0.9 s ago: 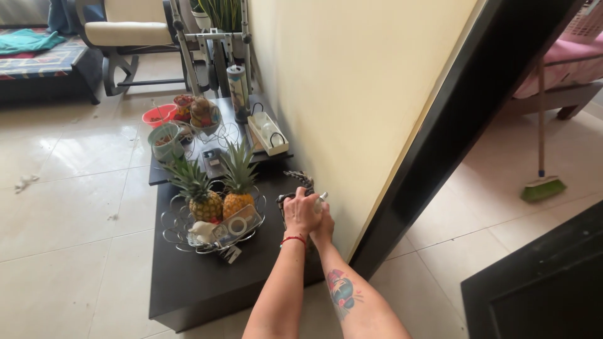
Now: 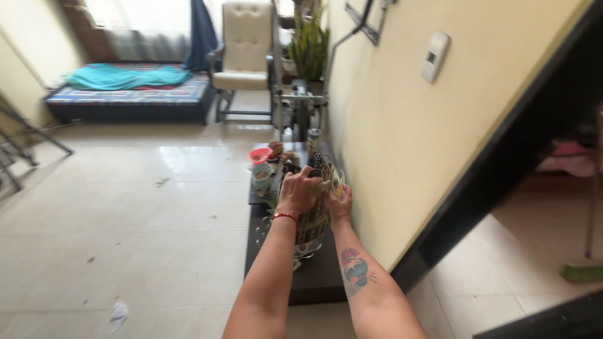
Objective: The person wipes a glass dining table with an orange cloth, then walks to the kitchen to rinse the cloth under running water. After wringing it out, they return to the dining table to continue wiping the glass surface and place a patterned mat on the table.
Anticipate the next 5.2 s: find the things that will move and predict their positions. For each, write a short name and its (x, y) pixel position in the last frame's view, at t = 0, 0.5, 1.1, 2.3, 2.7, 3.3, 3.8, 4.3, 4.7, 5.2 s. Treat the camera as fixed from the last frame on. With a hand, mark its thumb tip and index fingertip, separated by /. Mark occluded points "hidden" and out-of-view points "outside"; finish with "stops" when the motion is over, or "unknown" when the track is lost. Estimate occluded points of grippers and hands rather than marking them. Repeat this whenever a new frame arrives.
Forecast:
black and white patterned mat: (307, 205) (144, 212) outside outside hidden hidden hidden hidden hidden hidden
small metal condiment holder with toothpicks: (338, 187) (207, 181) (16, 255) outside outside outside outside outside outside outside
left hand: (312, 191)/(321, 181) (168, 193)/(175, 180) outside outside unknown
right hand: (327, 188)/(339, 185) (201, 191)/(203, 179) outside/(10, 250) outside outside outside outside outside outside outside

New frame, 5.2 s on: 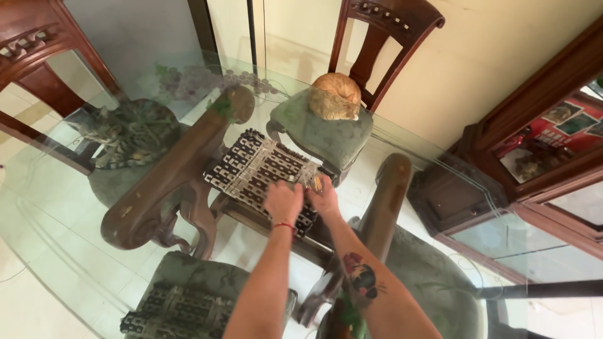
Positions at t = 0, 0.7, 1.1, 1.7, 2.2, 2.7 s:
small glass shaker with silver cap: (279, 190) (297, 201) (300, 203) (308, 195) (308, 193) hidden
left hand: (297, 184)/(283, 186) (308, 204)/(291, 210) (309, 204)/(292, 209) (317, 198)/(302, 201) (313, 193)/(300, 195) (332, 190)/(328, 160)
right hand: (309, 188)/(316, 177) (308, 201)/(314, 186) (318, 195)/(322, 175) (320, 187)/(320, 172) (318, 188)/(321, 169) (333, 186)/(344, 163)

